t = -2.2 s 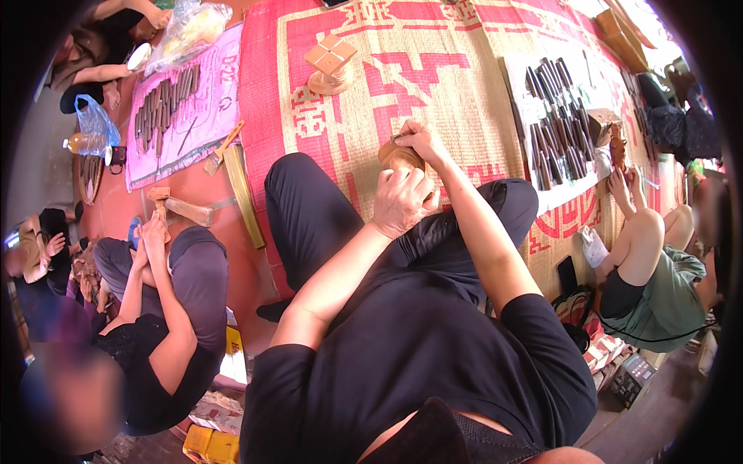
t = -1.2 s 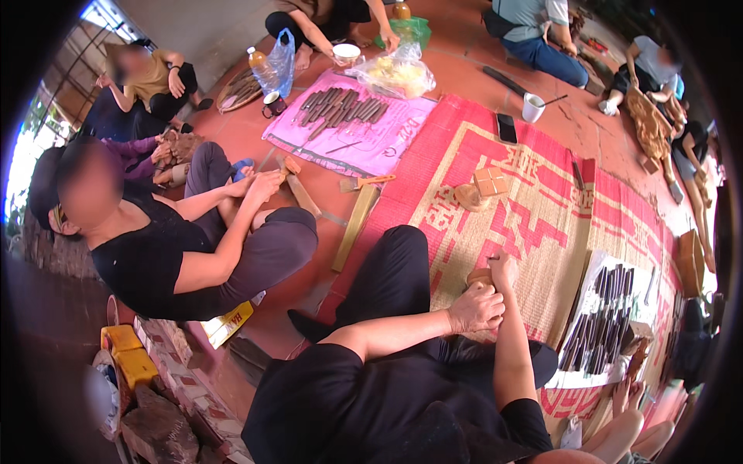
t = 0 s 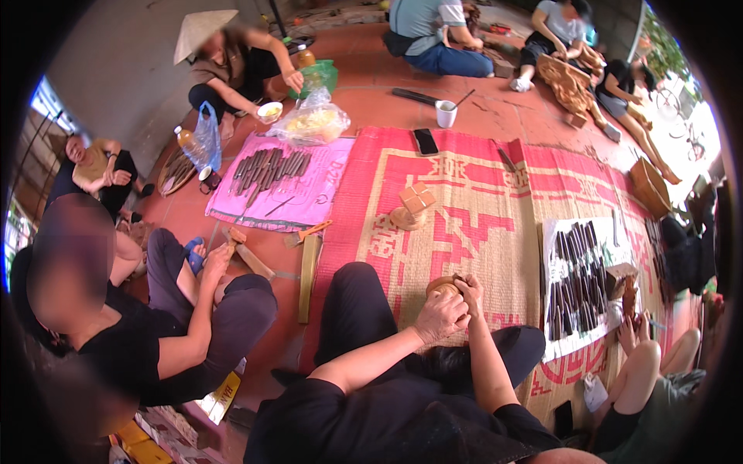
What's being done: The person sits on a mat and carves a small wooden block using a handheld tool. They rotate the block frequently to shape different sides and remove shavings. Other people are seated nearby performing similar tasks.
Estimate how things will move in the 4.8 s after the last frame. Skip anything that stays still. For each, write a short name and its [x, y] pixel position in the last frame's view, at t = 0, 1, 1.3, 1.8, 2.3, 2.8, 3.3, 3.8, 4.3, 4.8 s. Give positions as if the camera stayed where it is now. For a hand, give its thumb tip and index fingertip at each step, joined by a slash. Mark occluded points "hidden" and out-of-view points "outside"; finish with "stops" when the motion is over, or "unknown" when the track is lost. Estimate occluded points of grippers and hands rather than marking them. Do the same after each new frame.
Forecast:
carved round wooden block: [443, 293] [451, 296] [451, 294] [449, 292] [453, 287] [448, 282] [446, 281] stops
small dark handheld smoothing tool: [460, 280] [476, 290] [469, 288] [463, 284] [462, 285] [460, 281] [456, 280] stops
left hand: [470, 316]/[461, 312] [454, 316]/[450, 313] [448, 310]/[443, 306] [449, 306]/[444, 304] [454, 293]/[446, 291] [447, 279]/[440, 279] [440, 276]/[432, 276] stops
right hand: [457, 280]/[458, 280] [473, 289]/[475, 292] [467, 288]/[469, 290] [462, 283]/[464, 284] [460, 283]/[464, 287] [457, 280]/[462, 284] [455, 279]/[459, 282] [454, 277]/[458, 278] stops

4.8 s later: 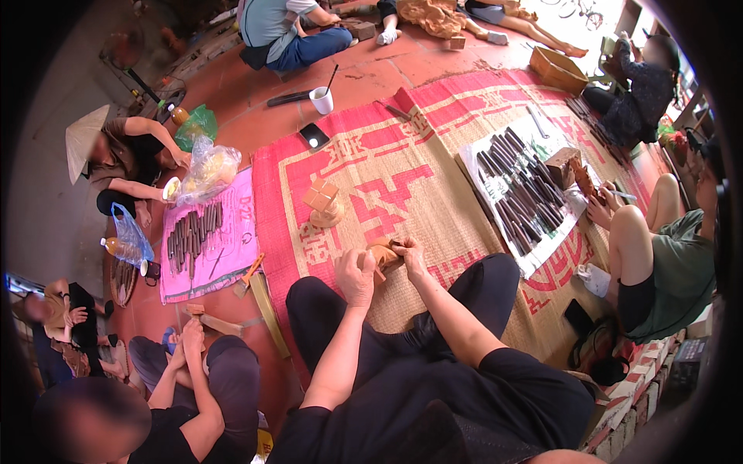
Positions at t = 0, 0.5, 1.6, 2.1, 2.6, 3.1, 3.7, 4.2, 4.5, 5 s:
small dark handheld smoothing tool: [396, 245] [399, 247] [401, 239] [401, 243] [402, 250] [410, 242] [412, 235] [409, 235] [399, 245] [397, 245]
left hand: [372, 253]/[366, 257] [359, 250]/[354, 253] [405, 274]/[371, 250] [402, 273]/[388, 270] [415, 276]/[399, 285] [421, 277]/[405, 286] [414, 275]/[400, 281] [418, 275]/[403, 281] stops
right hand: [393, 245]/[397, 245] [396, 247]/[402, 247] [398, 240]/[402, 240] [398, 244]/[400, 243] [400, 250]/[403, 252] [407, 243]/[411, 244] [405, 237]/[410, 237] [401, 237]/[406, 237] [397, 246]/[401, 244] [396, 245]/[400, 246]

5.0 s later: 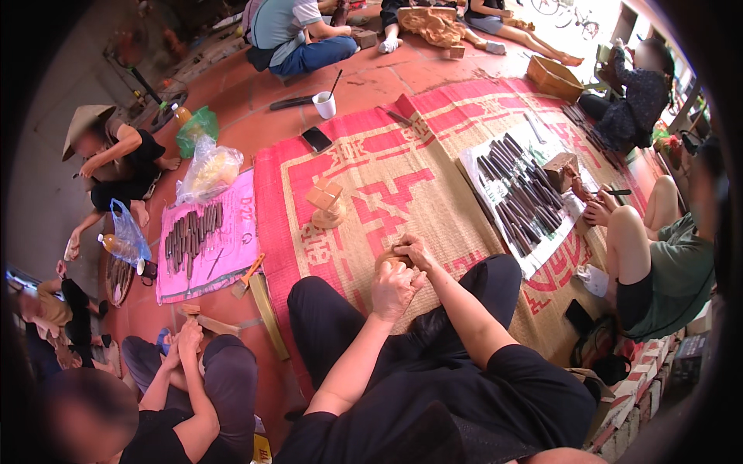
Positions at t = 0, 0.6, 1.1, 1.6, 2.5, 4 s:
small dark handheld smoothing tool: [397, 246] [409, 236] [402, 241] [406, 243] [402, 236] [394, 241]

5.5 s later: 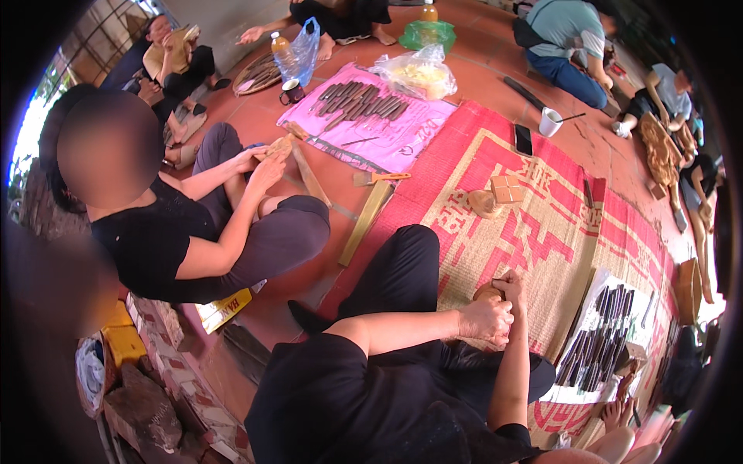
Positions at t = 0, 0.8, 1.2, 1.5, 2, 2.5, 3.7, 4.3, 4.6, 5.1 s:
carved round wooden block: [489, 297] [491, 290] [495, 290] [506, 291] stops
small dark handheld smoothing tool: [497, 280] [507, 282] [512, 282] [516, 281] [511, 276] [514, 281] [505, 281] [515, 280] stops
left hand: [504, 342]/[498, 329] [506, 335]/[498, 323] [504, 330]/[499, 319] [510, 328]/[498, 318] [509, 313]/[495, 306] [506, 312]/[493, 305] [508, 299]/[497, 295] stops
right hand: [495, 281]/[500, 281] [506, 282]/[510, 287] [509, 281]/[512, 284] [511, 279]/[516, 284] [507, 274]/[510, 280] [510, 278]/[513, 283] [507, 280]/[508, 285] [513, 276]/[513, 281] stops

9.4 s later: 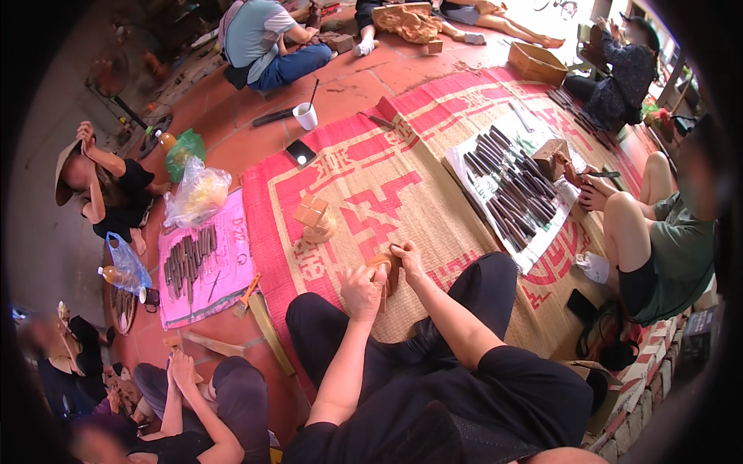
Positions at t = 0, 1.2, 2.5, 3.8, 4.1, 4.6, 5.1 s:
carved round wooden block: [382, 268] [383, 267] [385, 268] [386, 271] [385, 275] [388, 274] [394, 277]
small dark handheld smoothing tool: [394, 248] [399, 245] [394, 243] [390, 247] [383, 259] [383, 259] [397, 248]
left hand: [385, 269]/[378, 275] [388, 271]/[381, 278] [396, 276]/[387, 283] [405, 283]/[392, 290] [403, 282]/[390, 290] [410, 287]/[396, 294] [424, 299]/[408, 302]
right hand: [391, 248]/[397, 251] [394, 244]/[399, 247] [387, 247]/[392, 246] [387, 248]/[395, 247] [380, 259]/[386, 254] [382, 257]/[389, 252] [392, 252]/[399, 249]

